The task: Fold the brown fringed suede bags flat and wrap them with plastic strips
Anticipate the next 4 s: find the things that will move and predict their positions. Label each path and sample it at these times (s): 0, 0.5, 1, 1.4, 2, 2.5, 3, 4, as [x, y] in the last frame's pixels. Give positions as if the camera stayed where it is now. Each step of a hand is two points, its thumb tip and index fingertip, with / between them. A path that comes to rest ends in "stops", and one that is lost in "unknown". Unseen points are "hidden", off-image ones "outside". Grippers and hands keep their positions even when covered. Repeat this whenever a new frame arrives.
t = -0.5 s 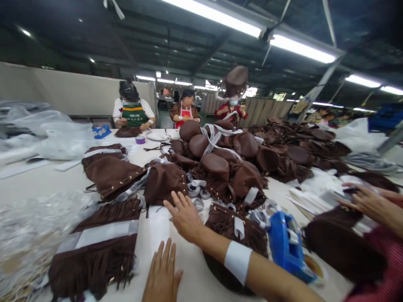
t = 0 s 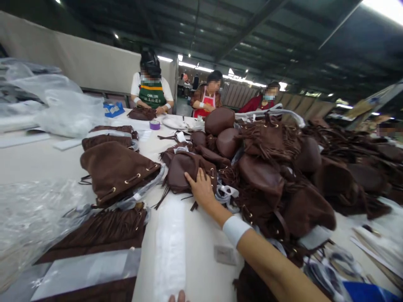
brown fringed suede bag with wrapped tab: [264, 281] [264, 281] [264, 281] [264, 281] [264, 281] [264, 281] [264, 281] outside
brown suede drawstring bag: [189, 170] [190, 184] stops
long white plastic strip: [173, 284] [171, 279] [175, 290] [185, 292] [187, 292] outside outside outside
right hand: [195, 186]/[188, 174] [190, 229]/[180, 211] [162, 274]/[156, 252] [185, 255]/[177, 240] [177, 274]/[174, 264] outside unknown

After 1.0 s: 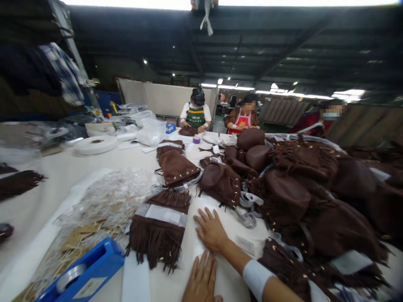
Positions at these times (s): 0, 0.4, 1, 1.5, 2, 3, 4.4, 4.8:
brown fringed suede bag with wrapped tab: [293, 275] [293, 275] [293, 275] [293, 275] [293, 275] outside hidden outside
long white plastic strip: [205, 243] [211, 247] [212, 246] [213, 257] [212, 283] stops
small gray sachet: [245, 245] [245, 245] [245, 245] [245, 245] [245, 245] [245, 245] [234, 248] outside
left hand: [219, 292]/[218, 261] [225, 298]/[224, 263] [225, 298]/[226, 264] [225, 295]/[225, 267] outside outside unknown
right hand: [198, 229]/[195, 217] [212, 226]/[207, 217] [207, 232]/[205, 227] [230, 250]/[224, 241] unknown

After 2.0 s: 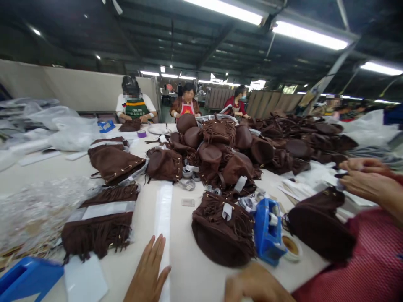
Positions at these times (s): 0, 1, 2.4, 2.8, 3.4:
brown fringed suede bag with wrapped tab: [224, 229] [211, 243] hidden [218, 250] [219, 237]
small gray sachet: [188, 202] [188, 202] [173, 206] [163, 240] [163, 240]
left hand: [163, 264]/[162, 241] [187, 255]/[188, 235] unknown
right hand: [234, 288]/[220, 273] [230, 245]/[221, 237] [177, 211]/[180, 208] [199, 215]/[202, 213] [200, 224]/[200, 226]

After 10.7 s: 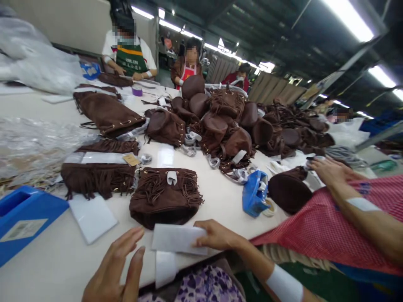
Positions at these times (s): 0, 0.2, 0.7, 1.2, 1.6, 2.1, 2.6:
brown fringed suede bag with wrapped tab: [166, 196] [170, 192] [173, 195] [176, 194] [173, 189] [172, 194] [170, 195]
white rectangular foam pad: [179, 239] [209, 223] [232, 209] stops
left hand: [146, 247]/[147, 225] [165, 222]/[168, 202] [148, 217]/[146, 206] [163, 205]/[172, 196] [152, 208]/[154, 197] [166, 191]/[170, 188] [152, 184]/[156, 181]
right hand: [196, 245]/[196, 236] [220, 231]/[220, 226] [197, 211]/[187, 203] [204, 197]/[203, 197] [191, 213]/[189, 200] [187, 193]/[186, 191] [195, 181]/[195, 179]

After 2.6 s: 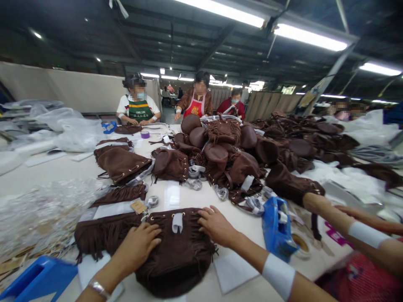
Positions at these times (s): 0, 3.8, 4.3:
left hand: [156, 238]/[160, 233] outside/[179, 300] outside/[180, 297]
right hand: [201, 227]/[201, 224] [195, 256]/[181, 252] [198, 253]/[181, 251]

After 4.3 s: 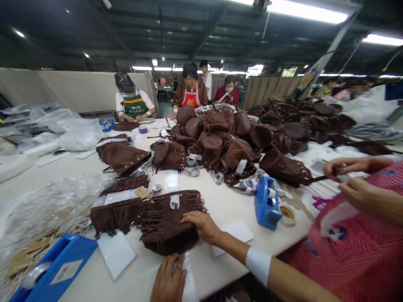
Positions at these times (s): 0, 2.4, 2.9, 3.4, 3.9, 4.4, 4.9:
brown fringed suede bag with wrapped tab: [172, 221] [166, 221] [172, 216] stops
white rectangular foam pad: [233, 236] [223, 241] [220, 245] [186, 257] [179, 241] [183, 238] [189, 237]
right hand: [196, 223]/[181, 222] [238, 246]/[230, 224] [228, 248]/[230, 250] [186, 264]/[187, 259] [176, 248]/[178, 248] [177, 244]/[179, 247] [178, 242]/[177, 246]

